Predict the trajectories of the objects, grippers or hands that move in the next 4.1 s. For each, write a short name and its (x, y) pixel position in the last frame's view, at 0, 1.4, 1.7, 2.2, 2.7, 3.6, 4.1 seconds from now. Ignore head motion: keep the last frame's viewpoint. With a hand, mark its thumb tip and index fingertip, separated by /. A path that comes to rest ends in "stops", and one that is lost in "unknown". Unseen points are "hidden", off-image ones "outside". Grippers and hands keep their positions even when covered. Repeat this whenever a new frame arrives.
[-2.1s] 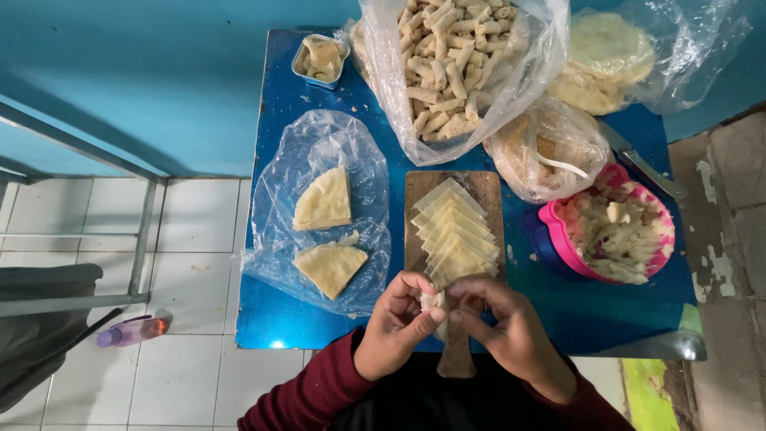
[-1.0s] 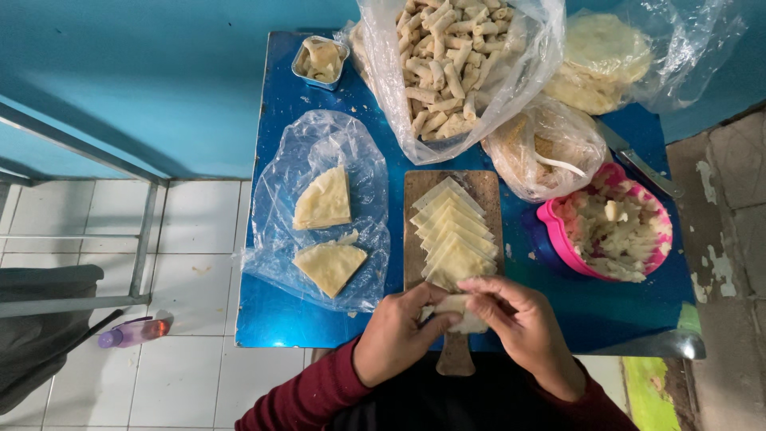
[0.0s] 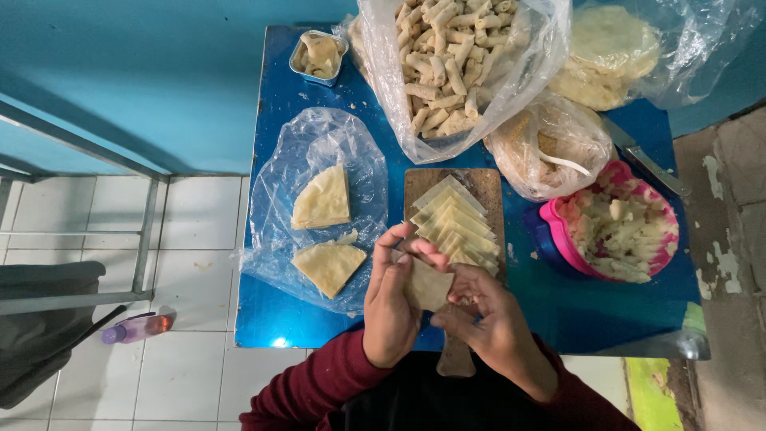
thin pastry wrapper: hidden hidden hidden outside (389, 312) (421, 376) (434, 382)
thin pastry wrapper: hidden hidden hidden outside (371, 298) (400, 376) (417, 381)

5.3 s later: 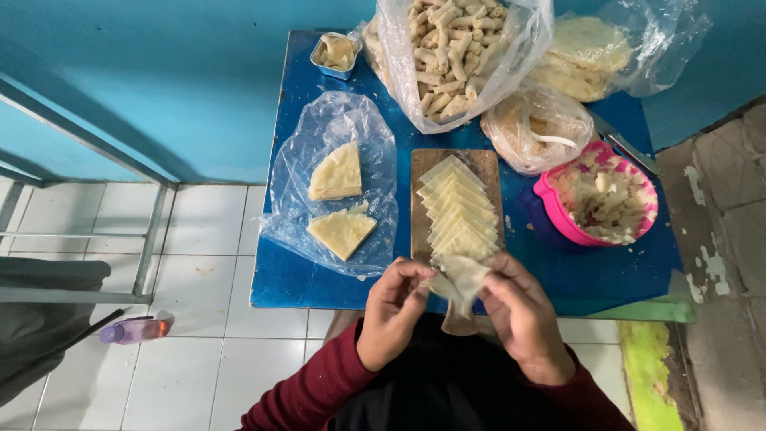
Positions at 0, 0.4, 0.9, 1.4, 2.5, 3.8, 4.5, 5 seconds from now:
thin pastry wrapper: (467, 279) (458, 306) (459, 279) hidden hidden hidden hidden hidden
thin pastry wrapper: (440, 286) (414, 296) (435, 277) (456, 257) (456, 270) (463, 264) stops
left hand: (423, 289)/(430, 277) (422, 298)/(425, 287) (444, 272)/(443, 263) (431, 260)/(435, 217) (444, 292)/(445, 238) (436, 349)/(462, 290) (446, 294)/(446, 273) (441, 290)/(445, 276)
right hand: (494, 278)/(485, 266) (489, 293)/(475, 282) (473, 272)/(470, 257) (454, 301)/(470, 266) (462, 290)/(467, 281) (568, 257)/(603, 221) (574, 256)/(601, 240) (575, 253)/(601, 222)

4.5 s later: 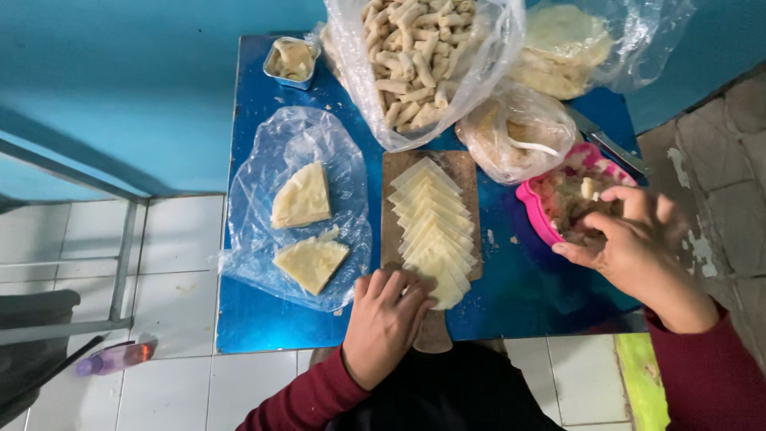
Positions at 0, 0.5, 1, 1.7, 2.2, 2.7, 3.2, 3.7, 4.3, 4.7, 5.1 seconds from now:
dab of pale paste: hidden (577, 199) (478, 234) (439, 230) (438, 222) (437, 218) (453, 223) (575, 236) (568, 237) (573, 238) (475, 259)
left hand: (433, 304)/(432, 283) (428, 299)/(432, 284) (431, 284)/(425, 275) (432, 268)/(423, 262) (449, 305)/(443, 295) (449, 296)/(441, 290) (430, 294)/(439, 268) (430, 297)/(437, 272) (429, 295)/(435, 274) (456, 328)/(452, 281) (437, 312)/(428, 259)
right hand: (561, 251)/(588, 233) (562, 249)/(587, 217) (485, 259)/(491, 234) (450, 254)/(448, 229) (448, 244)/(450, 221) (445, 241)/(449, 216) (461, 245)/(466, 224) (556, 255)/(580, 239) (549, 256)/(570, 242) (551, 255)/(578, 236) (504, 280)/(483, 256)

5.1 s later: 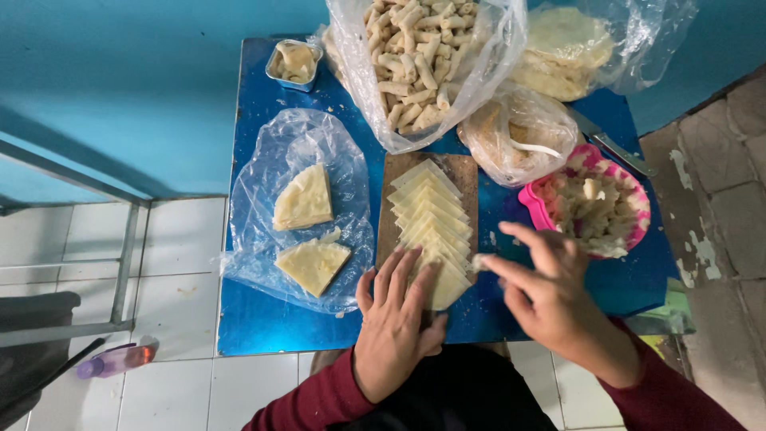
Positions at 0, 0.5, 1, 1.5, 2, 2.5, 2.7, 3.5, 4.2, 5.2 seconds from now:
wooden cutting board: (427, 233) (429, 236) (432, 242) (433, 243) (431, 240) (433, 242) (433, 242) (428, 238) (438, 248) (436, 248)
clear plastic sheet: (300, 212) (300, 212) (300, 212) (300, 212) (300, 212) (300, 212) (300, 212) (300, 212) (300, 212) (329, 222)
thick stack of wrapper wedges: (304, 201) (304, 201) (304, 201) (304, 201) (304, 201) (304, 201) (304, 201) (304, 201) (304, 201) (329, 210)
dab of pale paste: (478, 262) (437, 267) hidden hidden hidden hidden hidden hidden hidden hidden
left hand: (439, 315)/(430, 261) (423, 291)/(412, 241) (426, 306)/(414, 253) (426, 303)/(415, 251) (417, 272)/(401, 223) (420, 267)/(410, 219) (422, 269)/(410, 221) (412, 269)/(400, 218) (422, 243)/(414, 196) (333, 153)/(323, 114)
right hand: (507, 283)/(485, 259) (478, 285)/(456, 261) (481, 298)/(432, 286) (489, 260)/(440, 244) (479, 251)/(429, 235) (498, 245)/(443, 236) (480, 241)/(429, 231) (473, 206)/(422, 188) (484, 215)/(439, 200) (565, 257)/(573, 225)

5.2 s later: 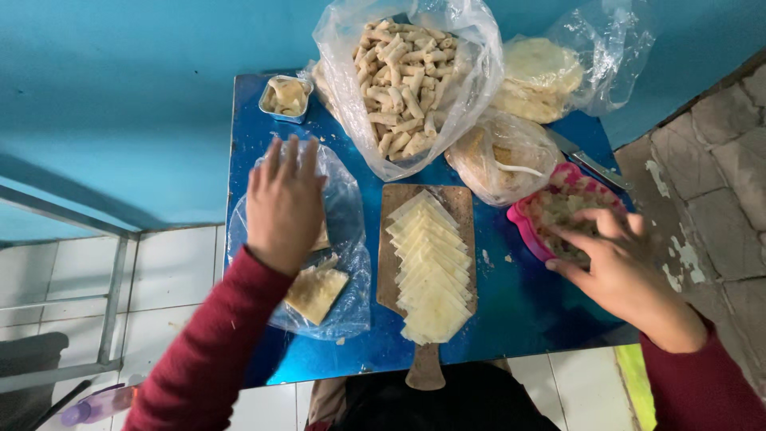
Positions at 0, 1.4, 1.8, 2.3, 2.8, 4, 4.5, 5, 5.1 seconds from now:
clear plastic sheet: (321, 245) (295, 203) stops
thick stack of wrapper wedges: (321, 233) (297, 190) stops
ragged stack of wrapper wedges: (316, 292) (310, 255) stops
dab of pale paste: hidden hidden (564, 257) (449, 279) hidden hidden hidden hidden hidden
left hand: (323, 177)/(311, 141) (430, 286)/(422, 241) (425, 292)/(418, 244) (420, 294)/(411, 243) (423, 294)/(413, 244) (422, 293)/(407, 243) stops
right hand: (552, 267)/(556, 235) (554, 276)/(570, 249) (562, 279)/(569, 265) (487, 300)/(460, 283) (489, 290)/(471, 283) (473, 236)/(429, 211) (463, 215)/(422, 195) (460, 217)/(427, 189) (467, 207)/(433, 182)

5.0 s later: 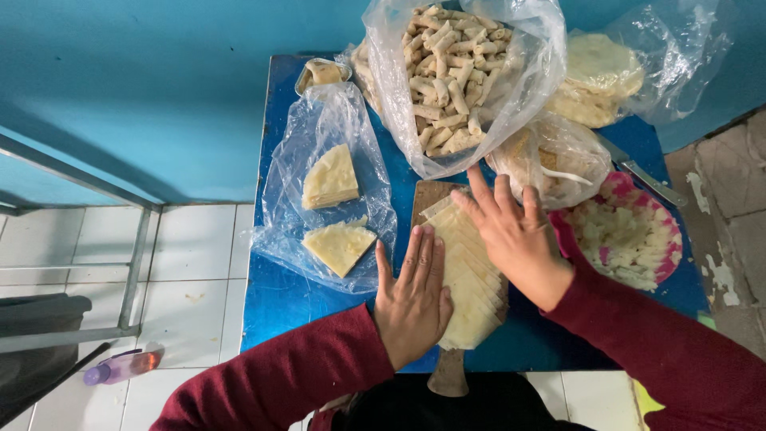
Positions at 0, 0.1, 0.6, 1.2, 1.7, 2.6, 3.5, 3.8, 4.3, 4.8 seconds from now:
right hand: (489, 218)/(458, 185) (498, 208)/(465, 179) (505, 202)/(484, 193) (464, 337)/(460, 282) (515, 325)/(474, 298) (525, 281)/(493, 251) (499, 282)/(452, 263) (493, 256)/(453, 229) (498, 239)/(458, 213) (487, 274)/(467, 242)

